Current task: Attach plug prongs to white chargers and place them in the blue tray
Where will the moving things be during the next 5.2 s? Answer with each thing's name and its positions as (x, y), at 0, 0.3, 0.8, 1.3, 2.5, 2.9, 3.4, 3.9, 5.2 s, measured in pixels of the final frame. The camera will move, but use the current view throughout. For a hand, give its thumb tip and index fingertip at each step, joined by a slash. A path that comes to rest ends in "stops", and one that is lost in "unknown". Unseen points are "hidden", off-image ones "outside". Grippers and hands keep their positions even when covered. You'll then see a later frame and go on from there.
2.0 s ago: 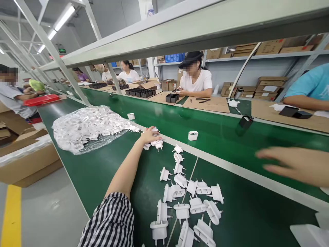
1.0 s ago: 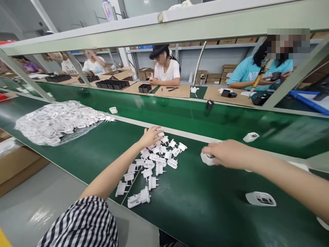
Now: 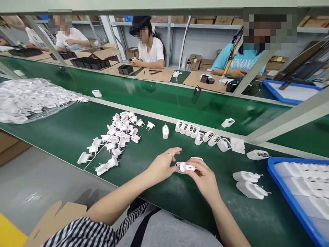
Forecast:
white charger body: (181, 167) (179, 167) (183, 167) (184, 170) (188, 180) stops
white plug prong cap: (188, 167) (183, 167) (184, 166) (185, 168) (189, 179) stops
left hand: (178, 168)/(183, 155) (181, 170)/(183, 165) (180, 170)/(180, 168) (178, 178)/(180, 172) (193, 154)/(199, 154) (199, 166)/(199, 159) (197, 164)/(198, 159) (194, 165)/(200, 159) (206, 151)/(202, 140)
right hand: (186, 169)/(184, 164) (184, 167)/(179, 164) (184, 169)/(180, 164) (183, 171)/(182, 171) (203, 160)/(203, 155) (202, 162)/(198, 157) (201, 161)/(197, 158) (200, 161)/(199, 163) (224, 173)/(223, 168)

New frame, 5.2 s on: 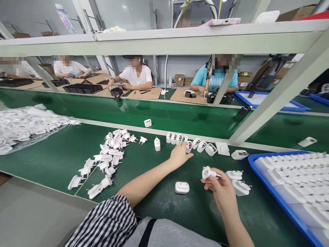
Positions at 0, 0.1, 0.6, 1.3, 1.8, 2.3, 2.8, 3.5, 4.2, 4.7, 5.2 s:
white charger body: hidden hidden (217, 183) (217, 183) (217, 183) (217, 183) (220, 188) (244, 187) (238, 184) stops
white charger body: (182, 187) (182, 187) (182, 187) (182, 187) (182, 187) (182, 187) (212, 205) (253, 211) (247, 205) stops
white charger body: (189, 146) (189, 145) (182, 168) (182, 171) (183, 170) (208, 198) (215, 196) (248, 199) (243, 194) stops
white charger with prongs: (234, 175) (234, 175) (234, 175) (234, 175) (234, 175) (234, 175) (234, 175) (231, 170) (234, 166) (245, 154) (207, 182)
white charger with prongs: (241, 188) (241, 188) (241, 188) (241, 188) (241, 188) (241, 188) (241, 188) (239, 178) (234, 176) stops
white charger body: (148, 123) (148, 123) (148, 123) (148, 123) (148, 123) (148, 123) (148, 123) (148, 123) (212, 129) (220, 130) (179, 170)
white plug prong cap: (182, 186) (182, 186) (182, 186) (182, 186) (182, 186) (182, 186) (213, 203) (255, 210) (254, 206) stops
white plug prong cap: hidden hidden (218, 182) (218, 182) (218, 182) (218, 182) (222, 186) (247, 186) (243, 183) stops
white plug prong cap: (208, 173) (211, 172) (187, 167) (184, 168) (184, 168) (210, 196) (217, 194) (251, 197) (249, 194) stops
left hand: (194, 157)/(189, 148) (194, 151)/(188, 141) (183, 172)/(186, 164) (182, 172)/(181, 165) (180, 175)/(178, 171) (178, 211)/(181, 168) (215, 223)/(216, 176) (262, 226)/(230, 176) (215, 132)/(211, 125) (219, 134)/(220, 130) (181, 174)/(185, 167)
right hand: (208, 174)/(208, 169) (211, 173)/(211, 168) (190, 170)/(186, 166) (185, 171)/(183, 163) (185, 171)/(183, 172) (212, 200)/(209, 196) (223, 206)/(221, 183) (254, 165)/(235, 159) (238, 166)/(232, 159) (250, 150)/(244, 151) (205, 182)/(202, 176)

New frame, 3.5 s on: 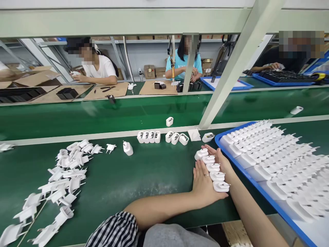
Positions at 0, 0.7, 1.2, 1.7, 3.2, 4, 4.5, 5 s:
white charger with prongs: (202, 154) (202, 151) (209, 138) (181, 174) (209, 196) (215, 195) stops
white charger body: (170, 121) (181, 119) (185, 120) (152, 172) (152, 179) (154, 179) (155, 181) (181, 215)
white plug prong cap: (111, 148) (111, 148) (111, 148) (111, 148) (125, 160) (159, 174) (162, 176) (192, 207)
white plug prong cap: hidden hidden hidden hidden (41, 240) (41, 240) (41, 240) (88, 217)
white plug prong cap: hidden hidden hidden hidden (57, 234) (57, 234) (57, 234) (96, 208)
left hand: (229, 197)/(201, 160) (185, 121)/(181, 115) (187, 123)/(187, 118) (156, 174)/(160, 165) (120, 163)/(123, 153) (156, 180)/(158, 174) (156, 182)/(155, 181) (85, 219)/(81, 203)
right hand: (217, 146)/(203, 143) (205, 150)/(200, 145) (212, 133)/(209, 134) (179, 175)/(178, 169) (207, 192)/(207, 177) (158, 179)/(155, 173) (161, 178)/(160, 183) (188, 210)/(186, 206)

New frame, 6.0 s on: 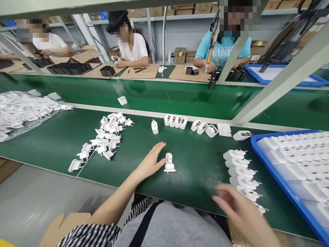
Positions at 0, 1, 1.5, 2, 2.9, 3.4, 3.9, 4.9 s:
white charger body: (122, 100) (133, 99) (164, 113) (190, 152) (187, 153) (186, 151) (187, 155) (199, 163)
white plug prong cap: (170, 168) (186, 158) (195, 153) (198, 150) (189, 153) (188, 151) (188, 155) (200, 162)
left hand: (165, 159)/(166, 144) (135, 101)/(133, 98) (165, 121)/(165, 114) (189, 160)/(194, 150) (186, 158)/(188, 152) (186, 157)/(187, 151) (183, 160)/(182, 159) (194, 165)/(193, 160)

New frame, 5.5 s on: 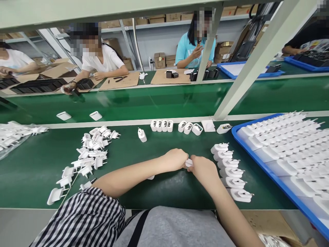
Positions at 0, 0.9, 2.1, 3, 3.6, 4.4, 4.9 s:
white charger body: (189, 163) (204, 153) stops
white charger body: (170, 126) (170, 126) (166, 160) (165, 162) (166, 162) (196, 164) (207, 161)
white charger body: (96, 116) (96, 116) (96, 116) (96, 116) (96, 116) (96, 116) (163, 106)
white plug prong cap: (189, 162) (206, 153) (206, 153) (206, 153) (206, 153) hidden hidden
white plug prong cap: (151, 178) (151, 178) (183, 161) (167, 161) (166, 160) (194, 162) (207, 159)
left hand: (184, 166)/(183, 165) (129, 152)/(129, 148) (165, 168)/(165, 158) (165, 167)/(167, 159) (162, 169)/(161, 165) (195, 171)/(192, 159) (172, 113)/(169, 105)
right hand: (192, 168)/(191, 164) (150, 178)/(148, 179) (177, 165)/(179, 163) (166, 163)/(162, 158) (167, 165)/(166, 163) (190, 169)/(187, 156) (207, 185)/(201, 171)

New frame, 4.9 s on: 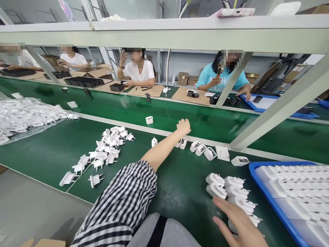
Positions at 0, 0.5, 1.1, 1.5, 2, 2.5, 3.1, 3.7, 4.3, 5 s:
white charger body: (184, 124) (178, 170) (165, 176) (165, 176) (164, 176) (166, 177) (168, 177) (203, 205) (209, 202) hidden
white charger body: (150, 120) (150, 120) (150, 120) (150, 120) (150, 120) (150, 120) (150, 120) (150, 120) (223, 131) (170, 178)
white plug prong cap: hidden hidden hidden (124, 147) (172, 177) (174, 173) (169, 174) (204, 204) (210, 201) hidden
left hand: (189, 131)/(187, 123) (179, 172)/(185, 166) (118, 154)/(113, 150) (126, 150)/(124, 145) (167, 175)/(168, 166) (169, 181)/(169, 173) (167, 184)/(165, 181) (200, 212)/(200, 210) (219, 135)/(218, 132) (144, 172)/(146, 156)
right hand: (216, 221)/(211, 202) (191, 212)/(186, 203) (176, 200)/(172, 196) (178, 193)/(175, 190) (165, 180)/(162, 175) (170, 177)/(166, 171) (169, 179)/(167, 178) (212, 212)/(205, 202) unknown

